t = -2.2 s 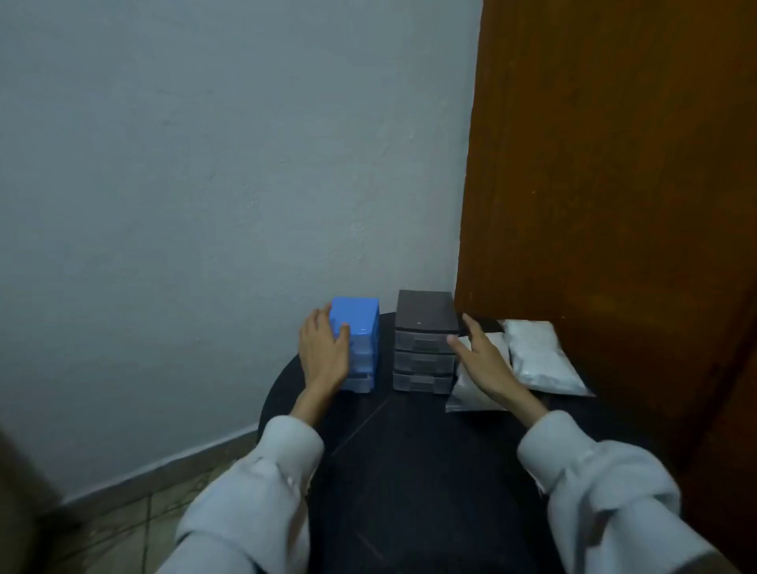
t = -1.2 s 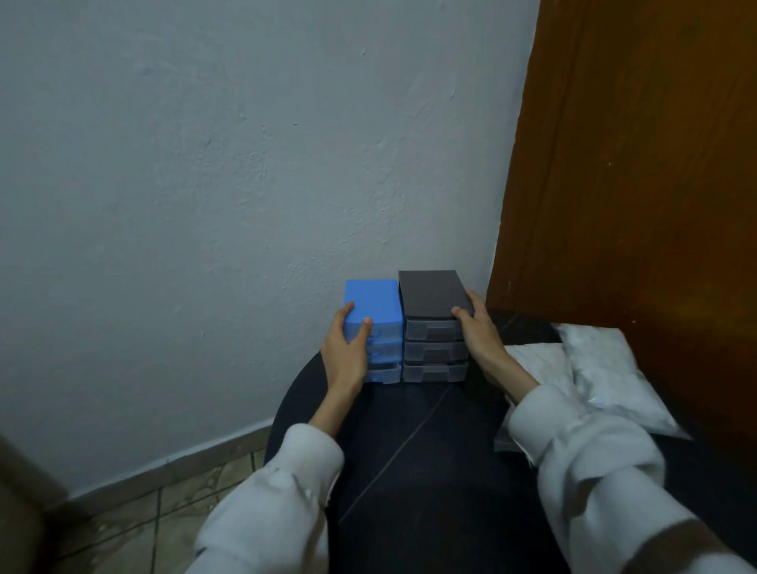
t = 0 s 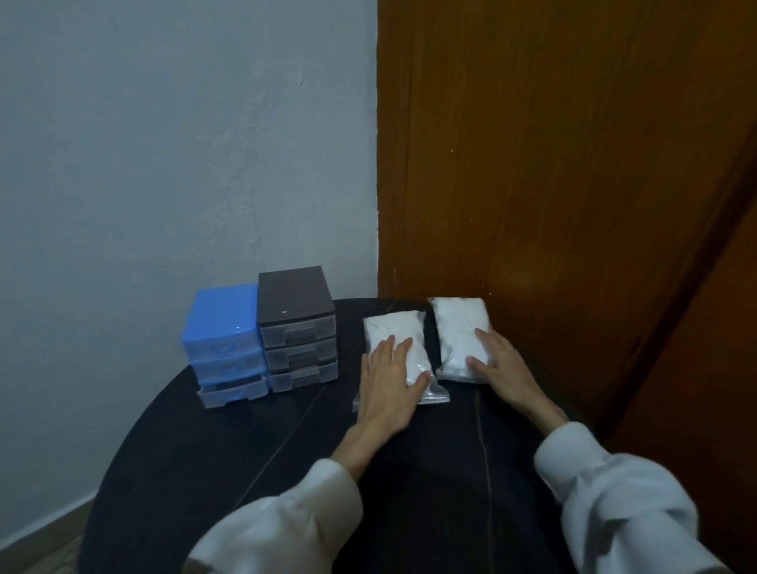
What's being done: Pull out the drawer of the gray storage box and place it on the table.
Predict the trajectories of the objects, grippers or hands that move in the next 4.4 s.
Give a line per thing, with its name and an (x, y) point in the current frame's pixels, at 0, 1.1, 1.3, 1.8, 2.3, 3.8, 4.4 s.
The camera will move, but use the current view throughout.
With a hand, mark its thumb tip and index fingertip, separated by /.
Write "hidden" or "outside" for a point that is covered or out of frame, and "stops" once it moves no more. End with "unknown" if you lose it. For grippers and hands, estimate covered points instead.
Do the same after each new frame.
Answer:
small bag of white pads: (399, 355) (396, 325) stops
clear plastic drawer: (298, 331) (298, 331) (298, 331) (298, 331) (294, 340) (305, 366) (429, 409)
left hand: (426, 365)/(407, 329) (386, 342)/(392, 311) (296, 321)/(318, 304) (300, 314)/(310, 294) (303, 317)/(312, 297) (307, 308)/(319, 292) (307, 308)/(320, 291)
right hand: (466, 356)/(476, 326) (422, 343)/(419, 315) (367, 351)/(363, 325) (329, 341)/(334, 314) (333, 319)/(328, 327) (335, 341)/(332, 318) (460, 390)/(457, 366)

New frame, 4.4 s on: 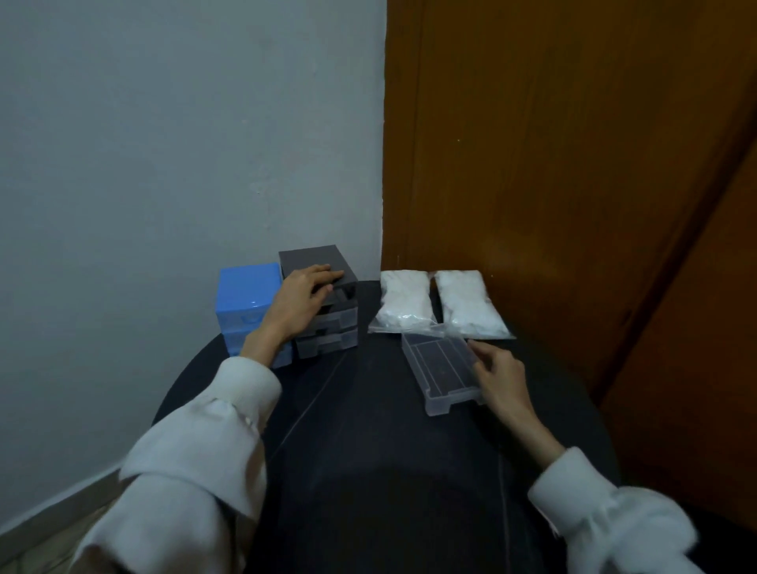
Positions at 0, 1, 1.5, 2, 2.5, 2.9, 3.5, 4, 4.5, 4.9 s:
clear plastic drawer: (442, 370) (502, 375) stops
clear plastic drawer: (330, 320) (333, 319) (329, 340) (338, 352) (385, 375) (422, 380) (435, 376) stops
clear plastic drawer with white label: (326, 342) (326, 342) (326, 342) (326, 342) (326, 342) (326, 342) (328, 345) (331, 362) (333, 371) (344, 385)
right hand: (470, 354)/(466, 335) (347, 320)/(359, 296) (352, 327)/(355, 323) (362, 324)/(356, 310) (413, 350)/(401, 335) (439, 361)/(434, 339) (346, 336)/(352, 326) (347, 346)/(356, 335) (364, 361)/(362, 344) (372, 370)/(371, 348)

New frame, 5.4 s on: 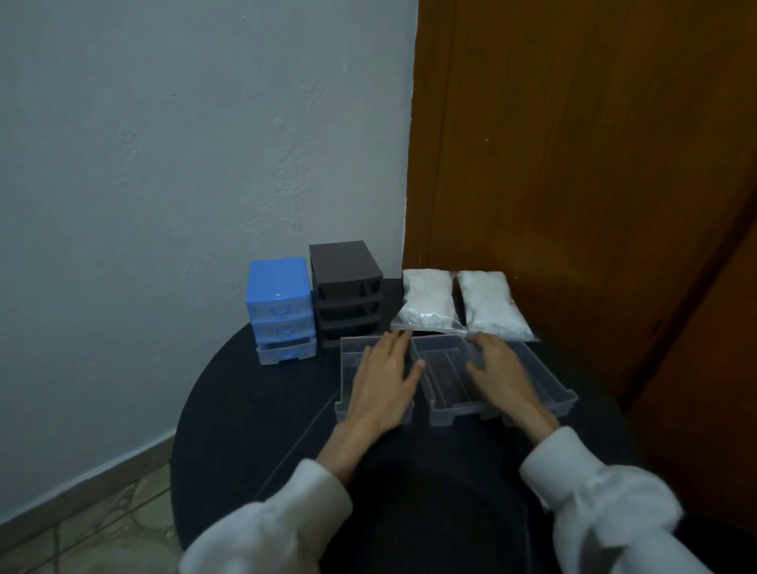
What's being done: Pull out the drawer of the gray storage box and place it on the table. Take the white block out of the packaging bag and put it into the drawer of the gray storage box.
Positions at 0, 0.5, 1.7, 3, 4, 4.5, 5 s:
large bag of white pads: (493, 305) (493, 305) (493, 303) (549, 354) (531, 343) stops
clear plastic drawer: (532, 378) (469, 382) (404, 381) stops
clear plastic drawer: (451, 378) (393, 384) (341, 389) stops
clear plastic drawer with white label: (371, 378) (322, 395) (277, 402) stops
left hand: (424, 356)/(412, 319) (387, 394)/(372, 351) (483, 320)/(478, 299) (571, 410)/(570, 388) (549, 401)/(554, 394) (545, 391)/(549, 387) (545, 387)/(547, 404)
right hand: (464, 361)/(464, 332) (420, 393)/(410, 345) (511, 317)/(522, 302) (566, 368)/(601, 352) (555, 381)/(554, 400) (554, 386)/(547, 398) (551, 386)/(545, 401)

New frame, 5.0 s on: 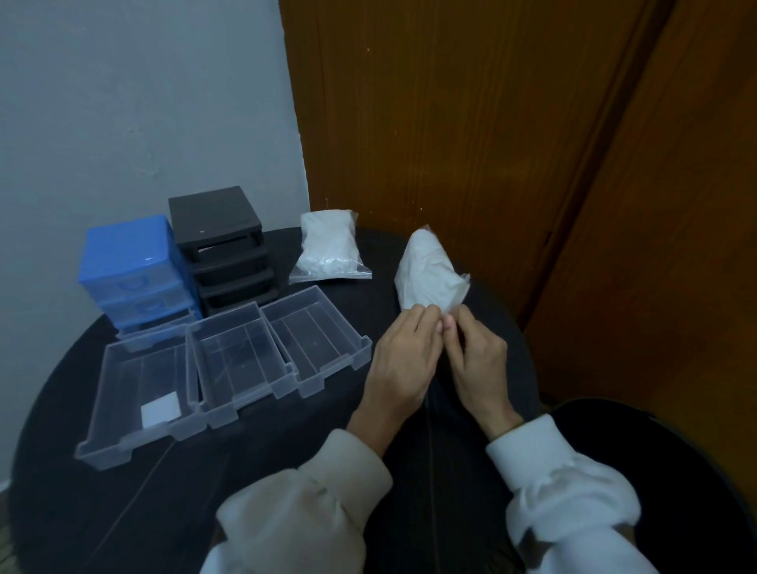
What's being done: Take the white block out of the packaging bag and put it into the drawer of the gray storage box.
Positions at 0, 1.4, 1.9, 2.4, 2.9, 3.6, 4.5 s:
large bag of white pads: (428, 276) (421, 276) (423, 280) (417, 278) (417, 277) (416, 278) (416, 295)
white block of pads: hidden hidden hidden (448, 313) (451, 309) (466, 312) (424, 299)
left hand: (439, 318)/(443, 335) (454, 307)/(443, 279) (442, 305)/(443, 289) (434, 305)/(436, 285) (438, 307)/(437, 283) (439, 309)/(440, 282) (355, 349)/(360, 320)
right hand: (446, 316)/(444, 331) (462, 311)/(462, 295) (464, 309)/(472, 302) (461, 311)/(462, 311) (466, 314)/(464, 314) (490, 307)/(484, 297) (446, 293)/(439, 280)

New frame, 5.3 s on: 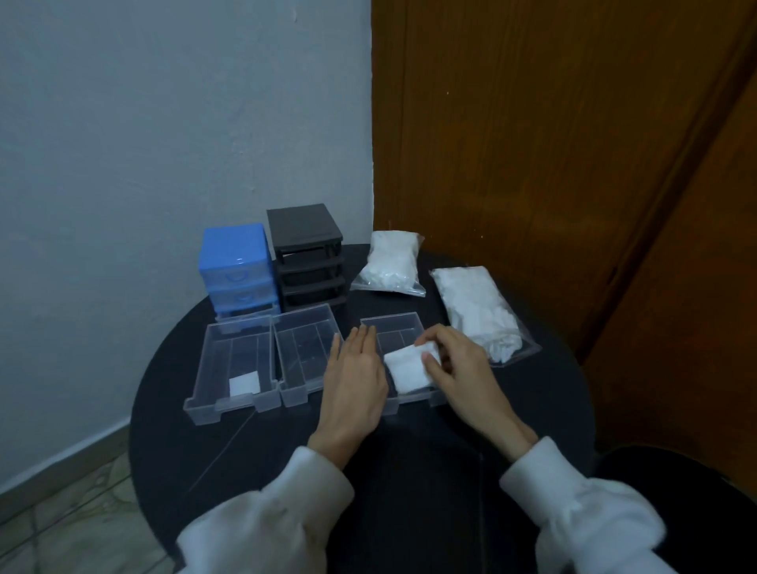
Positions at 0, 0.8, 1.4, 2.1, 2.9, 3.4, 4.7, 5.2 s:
white block of pads: (410, 367) (399, 382) stops
white block of pads: hidden hidden hidden (503, 350) (512, 351) (521, 358) (398, 335) (387, 346)
left hand: (372, 347)/(369, 310) (375, 349)/(372, 316) (483, 337)/(485, 300) (496, 337)/(500, 319) (493, 336)/(502, 318) (496, 334)/(502, 319) (375, 340)/(367, 312) (373, 338)/(367, 311)
right hand: (422, 351)/(415, 346) (410, 367)/(390, 360) (530, 363)/(524, 351) (514, 348)/(512, 335) (518, 351)/(518, 346) (535, 359)/(532, 349) (409, 319)/(413, 307) (393, 334)/(395, 335)

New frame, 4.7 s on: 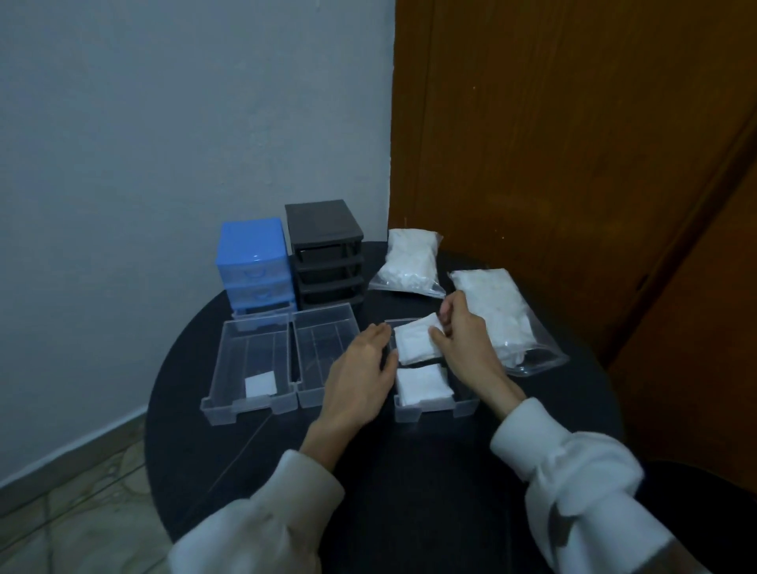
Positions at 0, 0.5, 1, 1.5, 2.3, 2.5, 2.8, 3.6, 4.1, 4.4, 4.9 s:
white block of pads: (419, 338) (406, 349) (411, 346) (414, 347) (429, 354) stops
white block of pads: hidden hidden hidden hidden hidden hidden (519, 354) (531, 358) (569, 373) (523, 357) (421, 349)
left hand: (396, 344)/(387, 314) (395, 341)/(388, 313) (394, 342)/(388, 312) (394, 344)/(389, 316) (527, 359)/(528, 311) (517, 341)/(523, 321) (511, 331)/(517, 331) (512, 347)/(523, 329) (518, 352)/(528, 327) (460, 337)/(478, 313) (393, 343)/(396, 319)
right hand: (431, 323)/(435, 311) (414, 338)/(415, 339) (400, 365)/(401, 328) (396, 372)/(398, 334) (549, 378)/(537, 357) (540, 369)/(535, 339) (529, 350)/(530, 334) (531, 358)/(539, 347) (580, 368)/(578, 363) (536, 355)/(534, 350) (437, 352)/(430, 340)

